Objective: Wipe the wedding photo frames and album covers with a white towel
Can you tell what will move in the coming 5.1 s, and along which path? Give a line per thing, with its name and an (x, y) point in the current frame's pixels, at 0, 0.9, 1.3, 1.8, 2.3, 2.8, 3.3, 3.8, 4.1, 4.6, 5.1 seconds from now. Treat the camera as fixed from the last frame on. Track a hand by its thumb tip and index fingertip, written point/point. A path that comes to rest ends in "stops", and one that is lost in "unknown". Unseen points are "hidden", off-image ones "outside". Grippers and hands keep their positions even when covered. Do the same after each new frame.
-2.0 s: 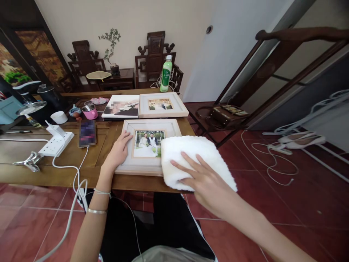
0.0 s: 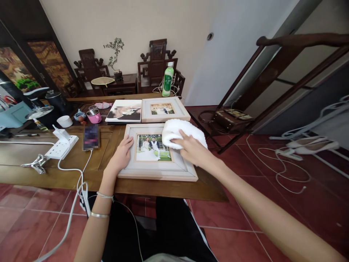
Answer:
white fluffy towel: (183, 135) (187, 126) (190, 169) (178, 129) (177, 134) (175, 138) (177, 156) (171, 140) (173, 172) (167, 127) (165, 139)
right hand: (185, 148)/(169, 141) (183, 137)/(174, 138) (203, 183)/(178, 186) (176, 144)/(162, 139) unknown

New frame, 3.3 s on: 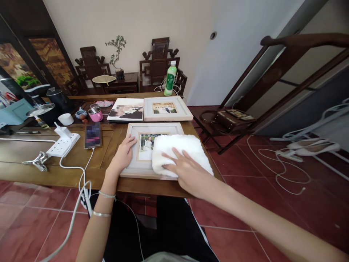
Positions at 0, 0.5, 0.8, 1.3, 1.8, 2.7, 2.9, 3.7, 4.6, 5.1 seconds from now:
white fluffy towel: (180, 156) (174, 139) (176, 171) (170, 127) (168, 138) (162, 168) (158, 162) (163, 154) (152, 160) (182, 165)
left hand: (130, 149)/(139, 141) (130, 148)/(139, 141) (130, 147)/(138, 141) (131, 147)/(139, 141) (131, 146)/(138, 140) (130, 147)/(138, 139) (131, 146)/(139, 139) (131, 147)/(139, 139) (129, 140)/(133, 133) (131, 146)/(136, 138)
right hand: (186, 177)/(162, 168) (173, 155)/(158, 149) (183, 190)/(155, 188) (166, 141)/(153, 134) unknown

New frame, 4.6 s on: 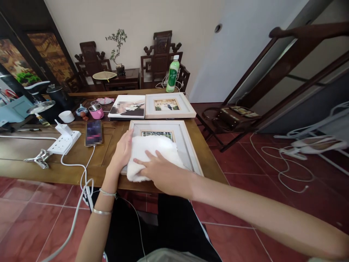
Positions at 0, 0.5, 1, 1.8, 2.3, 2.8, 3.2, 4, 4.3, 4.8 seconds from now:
white fluffy towel: (154, 158) (186, 163) (181, 165) (194, 148) (180, 176) (204, 158) (187, 123) (186, 123) (187, 125) (187, 153)
left hand: (131, 138)/(135, 130) (133, 144)/(137, 135) stops
right hand: (158, 174)/(139, 175) (189, 184)/(165, 184) (185, 188)/(167, 190) (207, 168)/(183, 167) (185, 204)/(165, 204) (215, 182)/(190, 178) (191, 136)/(176, 132) (189, 138)/(174, 133) (186, 137)/(172, 132) (195, 169)/(169, 165)

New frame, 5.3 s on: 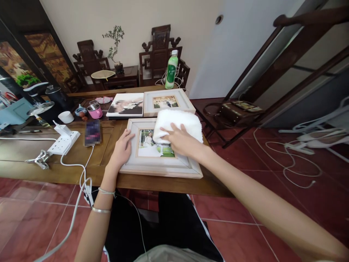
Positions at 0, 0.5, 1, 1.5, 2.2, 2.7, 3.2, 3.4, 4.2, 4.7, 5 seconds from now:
white fluffy towel: (178, 127) (174, 160) (174, 120) (174, 168) (170, 128) (166, 158) (167, 132) (168, 150) (165, 125) (158, 165) (163, 121)
right hand: (176, 142)/(161, 139) (179, 181)/(153, 175) (171, 136)/(157, 129) (186, 190)/(153, 185) (165, 144)/(152, 137) (172, 179)/(146, 171) (166, 146)/(151, 140) (170, 166)/(149, 162) (165, 140)/(148, 132) (177, 180)/(144, 178) (171, 136)/(148, 128)

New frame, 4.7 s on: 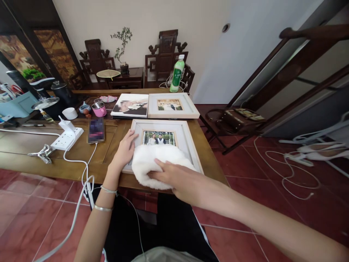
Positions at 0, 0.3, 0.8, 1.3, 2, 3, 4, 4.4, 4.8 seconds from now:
white fluffy towel: (162, 166) (168, 123) (165, 147) (171, 132) (166, 157) (183, 159) (207, 166) (194, 131) (204, 163)
right hand: (180, 182)/(147, 178) (175, 138)/(152, 128) (174, 165)/(148, 159) (175, 148)/(153, 141) (180, 167)/(156, 170) (188, 179)/(163, 178) (221, 192)/(192, 193) (200, 149)/(177, 146) (217, 187)/(185, 184)

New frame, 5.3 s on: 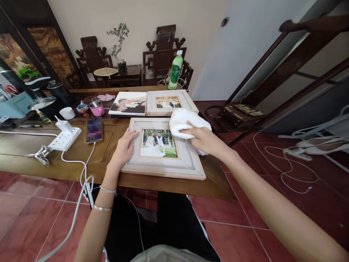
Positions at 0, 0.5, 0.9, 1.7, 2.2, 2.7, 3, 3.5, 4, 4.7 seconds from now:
white fluffy towel: (189, 126) (196, 148) (191, 133) (191, 139) (193, 148) (185, 136) (184, 121) (181, 169) (173, 119) (165, 159)
right hand: (195, 140)/(176, 133) (202, 167)/(176, 160) (192, 150)/(171, 145) (196, 156)/(172, 150) (197, 167)/(172, 162) (186, 153)/(166, 147) (179, 135)/(167, 128) (193, 192)/(160, 190) (172, 134)/(156, 127) (173, 180)/(147, 175)

